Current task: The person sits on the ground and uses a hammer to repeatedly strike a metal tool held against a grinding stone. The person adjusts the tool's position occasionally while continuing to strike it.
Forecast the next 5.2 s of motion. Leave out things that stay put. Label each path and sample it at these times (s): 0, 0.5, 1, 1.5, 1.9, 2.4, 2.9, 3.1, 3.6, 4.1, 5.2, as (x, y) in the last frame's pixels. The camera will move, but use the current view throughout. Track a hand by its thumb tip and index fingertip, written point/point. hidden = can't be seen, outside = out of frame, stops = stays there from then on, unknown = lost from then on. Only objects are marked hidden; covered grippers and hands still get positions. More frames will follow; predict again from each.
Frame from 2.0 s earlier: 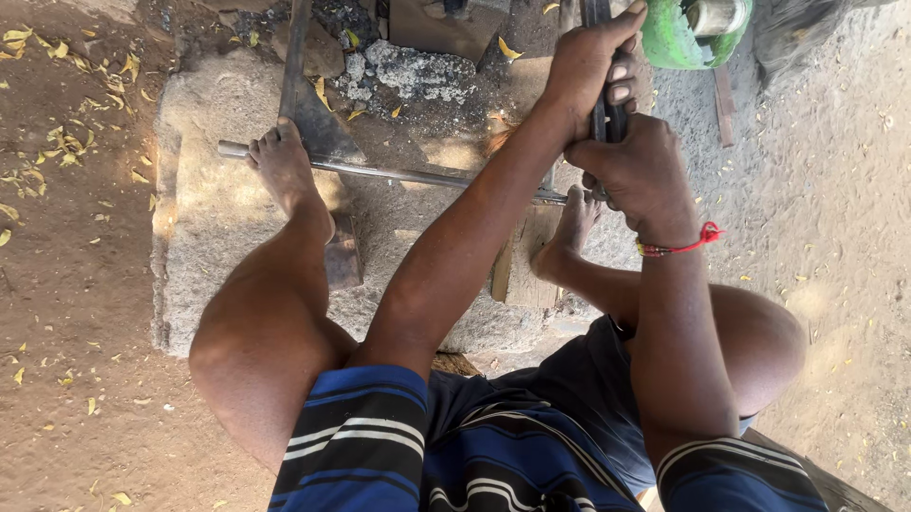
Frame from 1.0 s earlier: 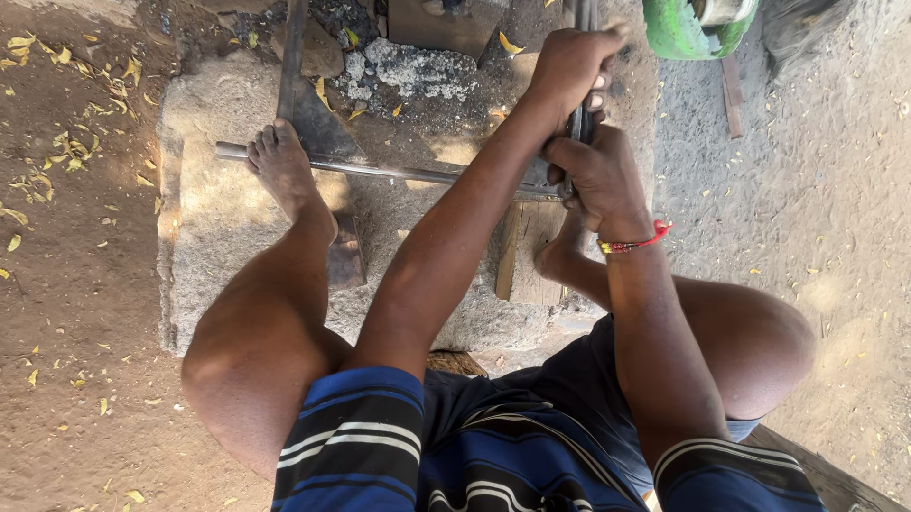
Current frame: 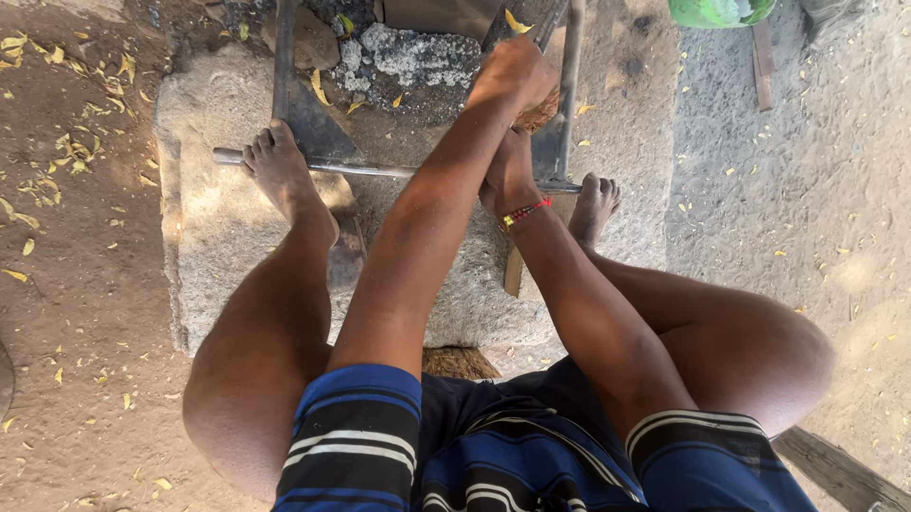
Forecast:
long metal tongs: (542, 40) (543, 25) (547, 31) (545, 53) (543, 56) (552, 114) (570, 133) (566, 110) (585, 115) (662, 92) (631, 96)
curved sickle blade: hidden hidden hidden outside outside (588, 8) (615, 60) (617, 39) (586, 20) stops
brown coconut husk piece: (538, 108) (534, 106) (536, 114) (500, 74) (504, 115) stops
left hand: (528, 85)/(528, 80) (522, 71)/(521, 67) (534, 76)/(522, 70) (541, 87)/(524, 85) (553, 82)/(528, 99) (531, 103)/(498, 123) (225, 180)/(194, 187) (233, 241)/(212, 231) (239, 216)/(223, 208) (296, 108)/(273, 83) (294, 140)/(271, 128)
right hand: (484, 121)/(472, 127) (477, 109)/(467, 115) (484, 122)/(474, 130) (489, 140)/(482, 161) (493, 152)/(485, 163) (526, 158)/(526, 161) (548, 143)/(545, 145) (549, 118)/(547, 121) (584, 121)/(575, 123) (688, 67)/(672, 74) (628, 103)/(625, 97)

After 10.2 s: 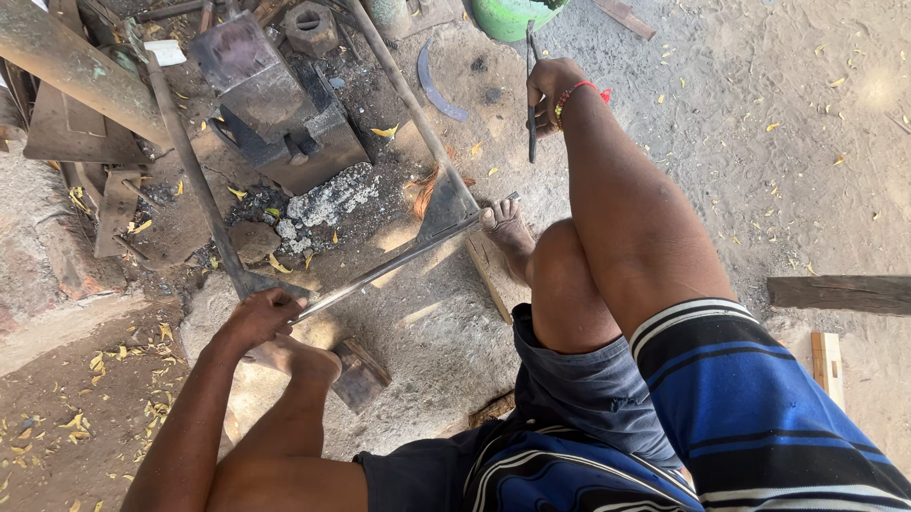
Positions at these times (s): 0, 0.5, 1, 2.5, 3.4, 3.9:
left hand: (304, 303)/(295, 307) (307, 304)/(296, 309) (205, 274)/(185, 280) (392, 344)/(385, 336) (386, 333)/(375, 323) (386, 333)/(374, 322)

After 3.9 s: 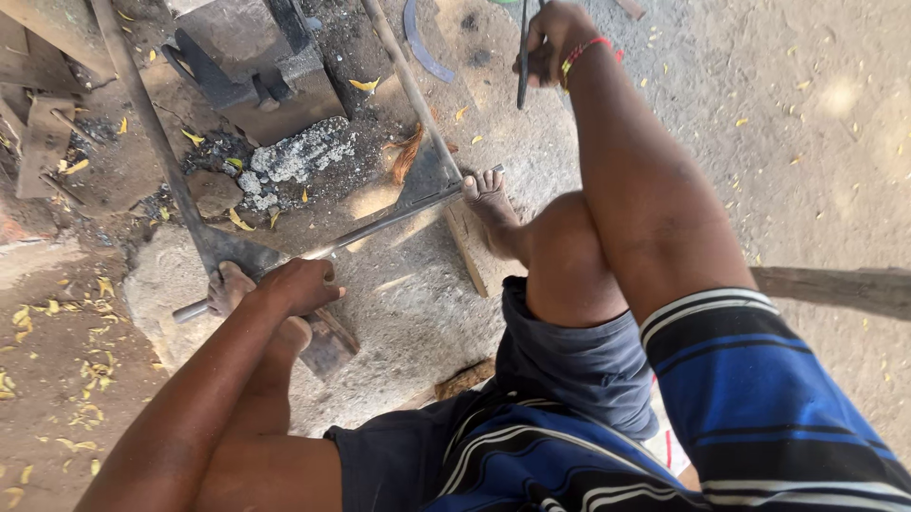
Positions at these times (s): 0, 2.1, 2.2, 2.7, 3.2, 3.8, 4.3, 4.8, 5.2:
long metal tongs: (524, 43) (523, 20) (548, 15) (415, 48) (392, 71) (370, 62) (357, 85) (354, 72) (341, 59)
left hand: (341, 294)/(326, 281) (314, 316)/(256, 289) (315, 314)/(254, 283) (319, 308)/(258, 276) (323, 306)/(263, 277) (320, 312)/(259, 281) (323, 312)/(262, 279) (322, 311)/(262, 283) (315, 313)/(269, 291)
right hand: (530, 43)/(524, 45) outside (546, 24)/(537, 15) (439, 93)/(438, 91) (411, 123)/(409, 120) (378, 98)/(371, 86) (385, 129)/(382, 130) (388, 115)/(393, 73) (349, 88)/(325, 96)

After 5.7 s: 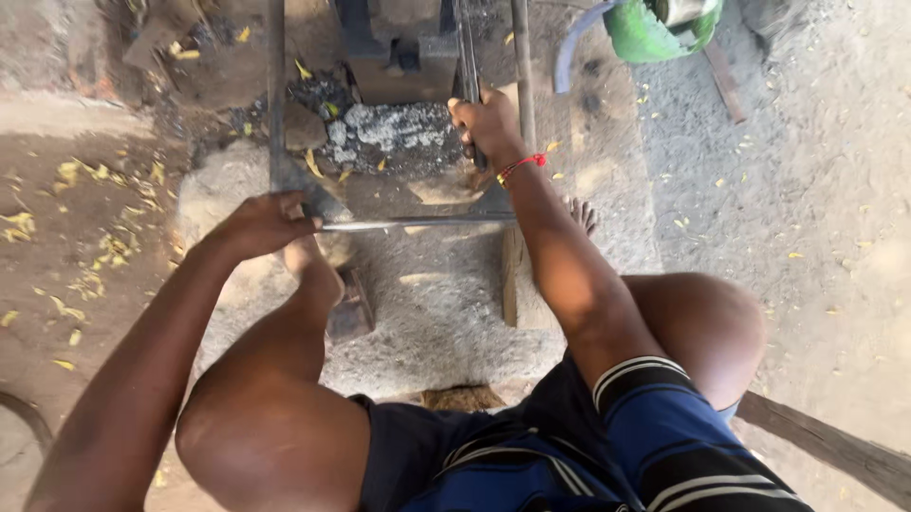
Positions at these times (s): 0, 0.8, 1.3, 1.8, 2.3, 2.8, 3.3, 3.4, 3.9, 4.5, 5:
long metal tongs: (468, 68) (476, 67) (485, 62) (520, 67) (530, 92) (508, 81) (488, 66) (486, 66) (473, 74) (476, 79) (482, 84)
left hand: (314, 228)/(305, 200) (478, 87)/(482, 109) (495, 93)/(494, 127) (532, 96)/(530, 132) (555, 122)/(550, 154) (525, 100)/(522, 135) (498, 83)/(503, 111) (495, 81)/(499, 107) (483, 94)/(483, 123) (489, 104)/(490, 131) (495, 110)/(496, 135)
right hand: (453, 103)/(456, 100) (467, 103)/(462, 75) (486, 110)/(482, 109) (520, 113)/(516, 120) (543, 139)/(532, 150) (509, 129)/(503, 122) (487, 98)/(478, 98) (483, 98)/(477, 96) (470, 112)/(465, 111) (474, 119)/(468, 119) (483, 123)/(473, 121)

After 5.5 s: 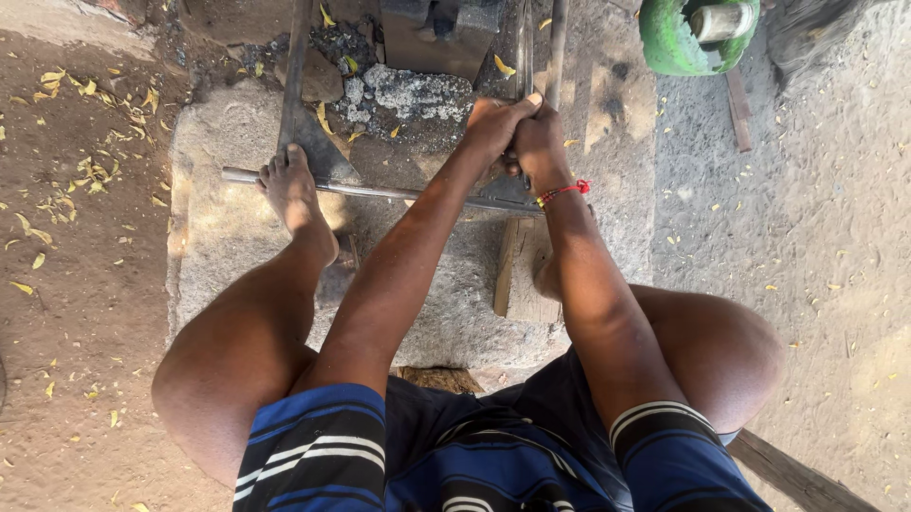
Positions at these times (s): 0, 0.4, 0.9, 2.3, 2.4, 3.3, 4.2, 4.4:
long metal tongs: (525, 65) (529, 75) (530, 77) (500, 46) (492, 47) (505, 31) (524, 39) (528, 45)
left hand: (534, 102)/(531, 130) (544, 104)/(544, 134) (543, 109)/(540, 141) (506, 72)/(499, 105) (502, 70)/(495, 104) (505, 46)/(503, 70) (525, 64)/(517, 94) (528, 73)/(523, 101)
right hand: (519, 117)/(509, 115) (528, 125)/(517, 128) (529, 126)/(515, 129) (488, 90)/(481, 94) (483, 92)/(474, 92) (488, 65)/(488, 47) (506, 78)/(507, 64) (510, 84)/(507, 78)

